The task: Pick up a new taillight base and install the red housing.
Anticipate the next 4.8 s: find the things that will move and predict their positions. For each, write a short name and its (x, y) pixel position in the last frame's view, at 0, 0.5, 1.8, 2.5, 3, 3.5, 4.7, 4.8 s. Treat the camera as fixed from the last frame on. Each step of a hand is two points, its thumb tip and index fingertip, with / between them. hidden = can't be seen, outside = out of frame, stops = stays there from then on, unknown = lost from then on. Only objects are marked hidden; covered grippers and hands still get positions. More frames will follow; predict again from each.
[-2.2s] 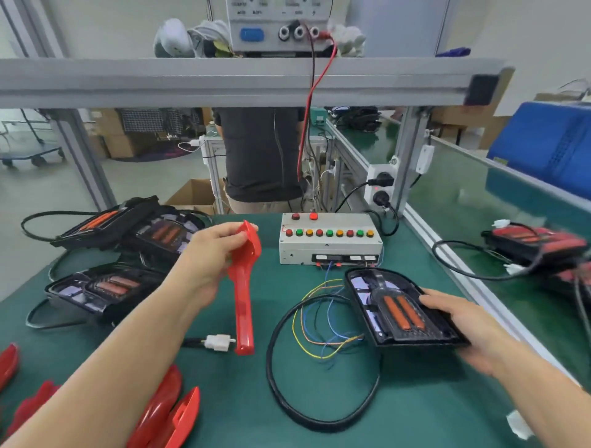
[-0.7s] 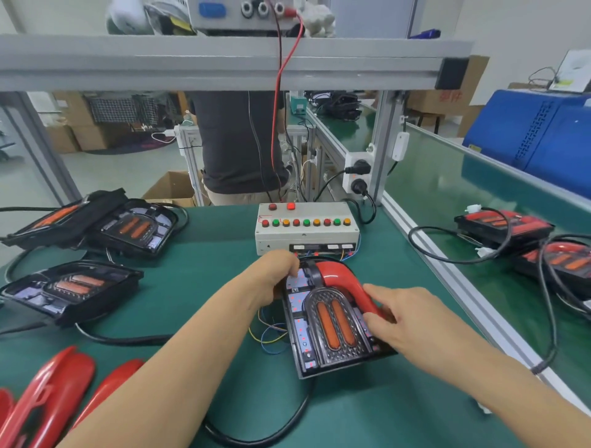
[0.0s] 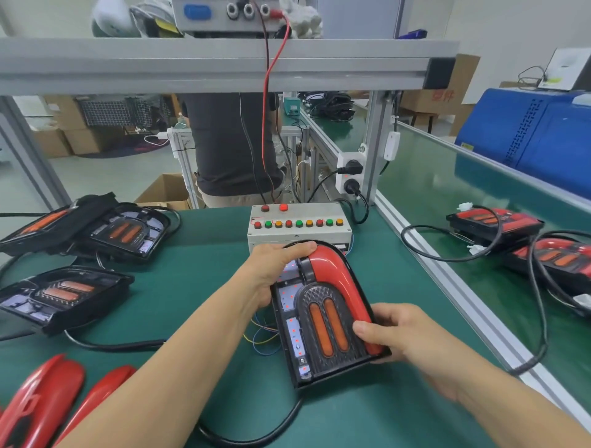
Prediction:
black taillight base with cable: (325, 319) (325, 316) (323, 308) (324, 307) (323, 308) (307, 310) stops
red housing piece: (342, 282) (341, 282) (333, 284) (335, 284) (335, 282) hidden (326, 270) (329, 272)
red housing piece: hidden hidden outside (67, 252) (278, 256) (312, 251) (306, 277) (311, 261)
red housing piece: hidden hidden outside (62, 307) (257, 288) (263, 267) (138, 354) (138, 354)
left hand: (318, 250)/(314, 251) (316, 251)/(308, 256) outside (65, 206)/(65, 187) (245, 229)/(245, 227) (255, 254)/(264, 241) (208, 277)/(167, 289) (253, 249)/(233, 271)
right hand: (351, 327)/(341, 324) (347, 321)/(342, 320) (358, 322)/(346, 324) (344, 311)/(337, 324) (344, 289)/(345, 283) (318, 280)/(314, 279) (313, 290)/(314, 289) (317, 280)/(310, 274)

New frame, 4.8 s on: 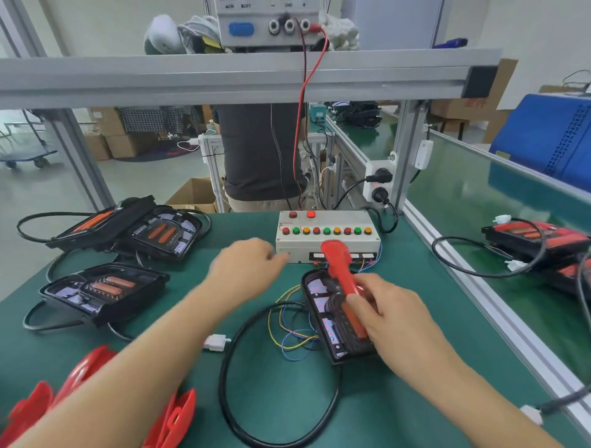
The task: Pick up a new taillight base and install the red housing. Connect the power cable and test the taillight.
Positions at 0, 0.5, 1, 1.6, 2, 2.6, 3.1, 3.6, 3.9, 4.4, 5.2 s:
black taillight base with cable: (338, 319) (346, 319) (359, 300) (373, 287) (374, 289) (384, 292) (406, 289) (518, 239) (525, 233) (447, 295) (469, 282)
red housing piece: (359, 281) (372, 289) (378, 287) (387, 261) (389, 264) (401, 268) (440, 280) (549, 240) (553, 231) (475, 291) (491, 281)
red housing piece: (343, 270) (350, 286) (326, 299) (348, 290) (347, 292) (357, 296) (381, 266) (491, 209) (494, 209) (417, 281) (446, 259)
colored test wires with white connector: (295, 333) (295, 333) (295, 333) (295, 333) (295, 333) (295, 333) (295, 333) (342, 322) (352, 319) (360, 318) (328, 297)
left hand: (284, 255)/(263, 275) (322, 263)/(334, 269) (323, 251)/(333, 260) (337, 252)/(320, 229) (336, 255)/(334, 249) (341, 256)/(339, 251) (381, 252)/(398, 249) (323, 301)/(317, 284) (323, 278)/(320, 263) (362, 291)/(360, 298) (441, 345)/(412, 324)
right hand: (348, 289)/(341, 283) (362, 309)/(352, 277) (343, 373)/(350, 331) (370, 336)/(350, 325) (368, 354)/(352, 346) (364, 357)/(363, 344) (479, 276)/(390, 267) outside/(506, 192) outside/(517, 190) (462, 274)/(447, 273) (480, 266)/(469, 273)

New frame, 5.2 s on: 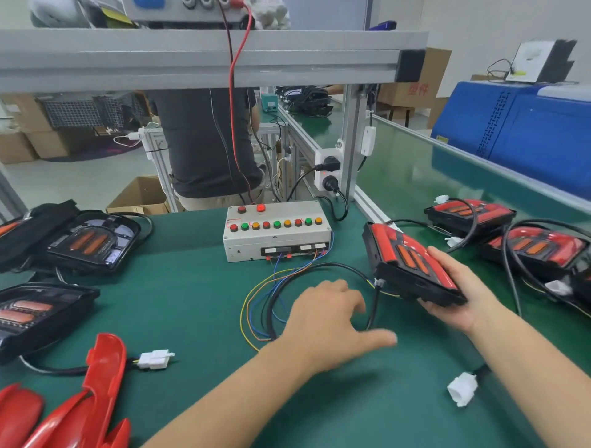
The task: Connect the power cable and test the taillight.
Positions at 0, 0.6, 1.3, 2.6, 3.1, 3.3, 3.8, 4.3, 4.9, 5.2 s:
black taillight base with cable: (409, 264) (395, 284) (388, 277) (388, 277) (388, 277) (388, 277) (379, 277) (368, 286) (367, 287) (372, 291)
red housing piece: (430, 260) (419, 277) hidden (409, 273) (409, 273) (408, 271) (405, 267) (395, 272) (394, 274) (395, 278)
red housing piece: (384, 245) (364, 279) (357, 260) (357, 260) (357, 260) (357, 260) (350, 271) (338, 279) (337, 281) (344, 286)
colored test wires with white connector: (260, 309) (260, 309) (260, 309) (236, 306) (242, 317) (253, 316) (277, 285) (276, 295) stops
left hand: (388, 329)/(362, 311) (314, 278)/(319, 281) (283, 250)/(292, 246) (278, 286)/(289, 285) (293, 287)/(305, 279) (290, 286)/(289, 282) (309, 278)/(311, 280) (229, 246)/(240, 220) (225, 246)/(234, 219) (223, 244)/(234, 220)
right hand: (422, 247)/(412, 254) (401, 259)/(391, 268) (358, 246)/(350, 244) (301, 280)/(292, 280) (301, 282)/(298, 266) (389, 240)/(402, 236) (387, 272)/(376, 274) (402, 267)/(367, 278) stops

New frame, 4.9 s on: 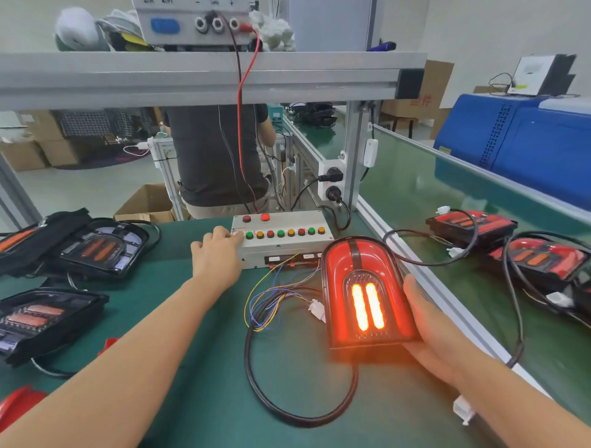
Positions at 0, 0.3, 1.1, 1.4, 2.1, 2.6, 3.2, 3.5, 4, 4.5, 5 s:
black taillight base with cable: (367, 296) (369, 299) (376, 292) (380, 293) (382, 294) (380, 295) (380, 292) (380, 292) (384, 300) stops
red housing piece: (394, 284) (396, 288) (401, 280) (405, 281) (410, 286) (411, 286) (412, 284) (412, 284) (412, 293) (408, 293) (414, 297)
red housing piece: (337, 289) (343, 294) (352, 286) (363, 285) (369, 290) (368, 290) (368, 285) (366, 285) (359, 297) (353, 296) (365, 289)
colored test wires with white connector: (274, 305) (274, 305) (274, 305) (274, 305) (274, 305) (274, 305) (274, 305) (274, 305) (274, 305) (274, 301) (259, 321)
left hand: (230, 254)/(239, 228) (228, 252)/(239, 229) (316, 262)/(310, 218) (314, 263)/(306, 223) (306, 263)/(310, 227) (304, 262)/(310, 226) (308, 255)/(314, 226) (305, 254)/(313, 227) (300, 248)/(309, 221) (324, 315)/(339, 302) (305, 282)/(309, 273)
right hand: (406, 277)/(369, 287) (405, 278)/(368, 287) (406, 277)/(368, 291) (406, 277)/(369, 289) (411, 278)/(374, 285) (412, 278)/(374, 285) (413, 277)/(375, 285) (412, 278)/(376, 285) (411, 281)/(389, 290) (404, 284)/(394, 301) (299, 298)/(308, 273)

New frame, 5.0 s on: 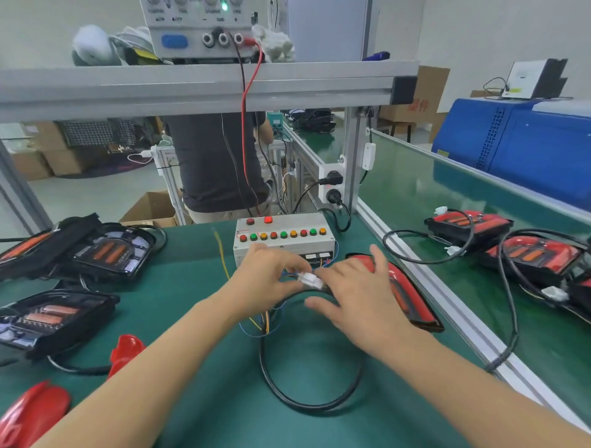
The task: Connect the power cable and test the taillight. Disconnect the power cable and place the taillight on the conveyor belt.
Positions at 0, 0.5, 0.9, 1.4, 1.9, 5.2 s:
black taillight base with cable: (404, 294) (404, 294) (404, 294) (380, 291) (390, 278) hidden
red housing piece: (413, 291) (413, 291) (413, 291) (400, 274) (413, 261) hidden
red housing piece: (365, 262) (365, 262) (365, 262) (361, 286) (370, 268) hidden
colored test wires with white connector: (266, 312) (263, 311) (300, 311) (311, 301) (326, 323) (306, 327)
left hand: (308, 279)/(312, 270) (268, 284)/(277, 269) (269, 273)/(253, 295) (326, 307)/(328, 293) (304, 328)/(328, 333) unknown
right hand: (302, 293)/(310, 271) (353, 241)/(366, 263) (396, 273)/(407, 282) (366, 296)/(394, 300) (385, 279)/(392, 285) unknown

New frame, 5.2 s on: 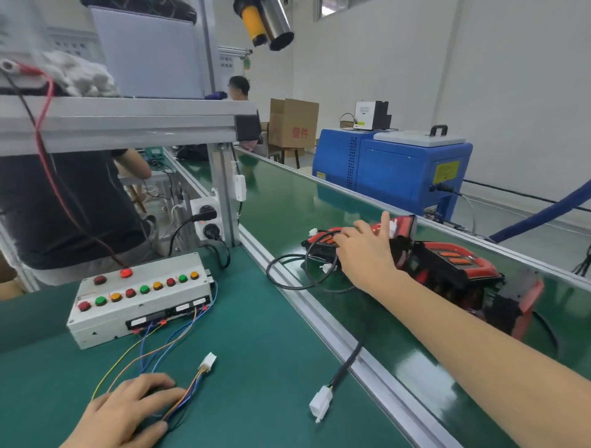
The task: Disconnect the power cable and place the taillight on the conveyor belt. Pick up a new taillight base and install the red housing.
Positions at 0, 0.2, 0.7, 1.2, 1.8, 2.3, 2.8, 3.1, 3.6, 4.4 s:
red housing piece: outside outside outside outside outside outside outside outside outside (129, 340)
black taillight base with cable: outside outside outside outside outside outside (68, 372) (163, 354) (168, 408) (126, 425)

